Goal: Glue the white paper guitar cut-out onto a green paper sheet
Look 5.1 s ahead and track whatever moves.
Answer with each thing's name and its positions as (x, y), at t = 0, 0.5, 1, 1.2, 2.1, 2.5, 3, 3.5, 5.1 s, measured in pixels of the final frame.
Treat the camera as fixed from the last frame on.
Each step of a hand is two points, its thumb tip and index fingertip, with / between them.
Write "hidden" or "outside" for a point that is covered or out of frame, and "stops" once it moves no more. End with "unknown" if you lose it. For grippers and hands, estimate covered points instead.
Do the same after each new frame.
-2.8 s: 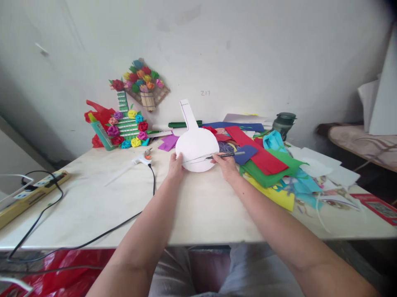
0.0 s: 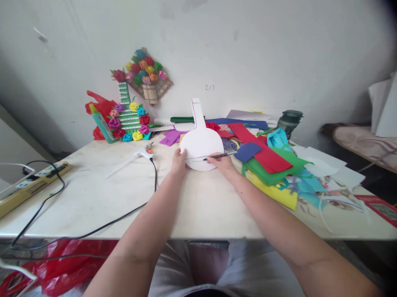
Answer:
black pen: (220, 156) (221, 155) (227, 152) (231, 150) (215, 157) (214, 157) (214, 157) (214, 157) (233, 155)
left hand: (187, 149)/(185, 149) (188, 149)/(185, 149) (186, 149)/(184, 148) (186, 149)/(183, 148) (188, 149)/(185, 149) (188, 149)/(185, 149) (188, 149)/(185, 149) (188, 149)/(185, 149) (176, 147)/(183, 148)
right hand: (207, 158)/(209, 157) (209, 158)/(210, 157) (218, 151)/(217, 152) (221, 149)/(221, 150) (206, 159)/(206, 159) (205, 159)/(205, 159) (204, 160)/(204, 159) (205, 159)/(205, 158) (222, 150)/(222, 154)

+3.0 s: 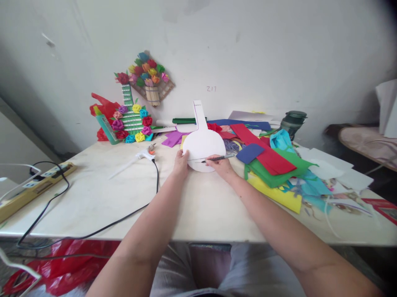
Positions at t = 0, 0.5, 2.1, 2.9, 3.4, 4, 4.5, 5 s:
black pen: (216, 158) (216, 158) (236, 156) stops
left hand: (190, 150)/(187, 150) (190, 150)/(187, 150) (178, 148)/(184, 149) (179, 149)/(183, 154) unknown
right hand: (206, 161)/(206, 160) (206, 160)/(207, 159) (225, 151)/(224, 155) (222, 153)/(222, 157) stops

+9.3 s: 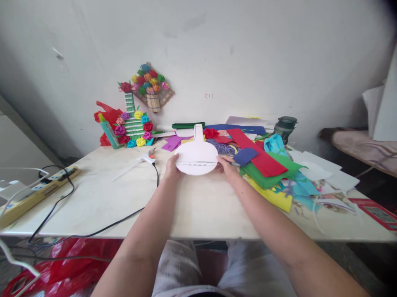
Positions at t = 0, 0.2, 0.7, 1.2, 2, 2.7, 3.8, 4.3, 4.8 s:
white paper guitar cut-out: (197, 157) (196, 156) (195, 155) (189, 158) stops
black pen: (230, 162) (229, 162) (230, 161) (233, 159) (209, 165) (197, 154) (206, 161) (209, 163) (210, 163)
left hand: (179, 154)/(182, 152) (179, 154)/(182, 152) (178, 153)/(180, 155) (173, 155)/(167, 153) (212, 170)/(210, 157) (200, 161)/(199, 156) (204, 170)/(206, 165) stops
right hand: (218, 157)/(217, 161) (218, 157)/(217, 160) (221, 156)/(221, 155) (226, 152)/(225, 151) (209, 167)/(207, 152) (216, 155)/(216, 155) (222, 152)/(222, 151) (222, 152)/(221, 152) (218, 154)/(218, 153)

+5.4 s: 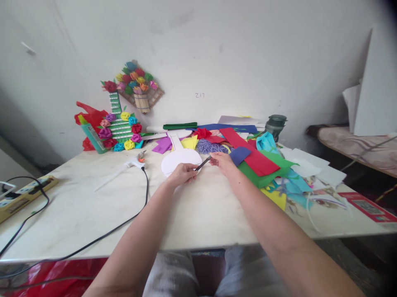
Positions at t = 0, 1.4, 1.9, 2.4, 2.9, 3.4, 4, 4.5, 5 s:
black pen: (202, 164) (197, 166) (198, 166) (200, 163) (200, 162) (200, 160) (213, 160) (218, 158) hidden
small dark blue paper sheet: (239, 155) (239, 155) (239, 155) (239, 155) (239, 155) (239, 155) (239, 155) (240, 154) (244, 162)
left hand: (198, 173)/(201, 169) (196, 167)/(200, 171) (196, 168)/(200, 173) (197, 167)/(197, 166) (198, 165)/(195, 169) (197, 160)/(195, 166) (180, 154)/(179, 154) (161, 160)/(160, 159) (157, 153)/(152, 152)
right hand: (209, 154)/(211, 155) (208, 152)/(207, 151) (208, 152)/(211, 155) (207, 153)/(212, 157) (205, 154)/(208, 158) (201, 154)/(200, 160) (209, 156)/(209, 157) (219, 160)/(219, 160) (209, 161)/(208, 157)

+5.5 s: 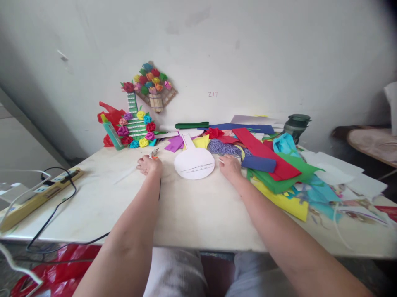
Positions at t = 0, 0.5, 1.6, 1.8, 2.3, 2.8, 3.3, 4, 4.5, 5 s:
white hot glue gun: (148, 160) (148, 155) (213, 132) (223, 139) (233, 147) (230, 150) (231, 150) (226, 153) stops
left hand: (156, 158)/(149, 156) (152, 160)/(152, 157) (203, 142)/(205, 139) (213, 150)/(215, 147) (184, 153)/(182, 152) (178, 157)/(173, 157) (178, 158)/(176, 155) stops
right hand: (221, 162)/(219, 159) (221, 162)/(218, 160) (216, 149)/(206, 150) (227, 142)/(209, 144) (226, 145)/(225, 146) (220, 151)/(220, 151) (222, 151)/(221, 153) (218, 156)/(217, 154) stops

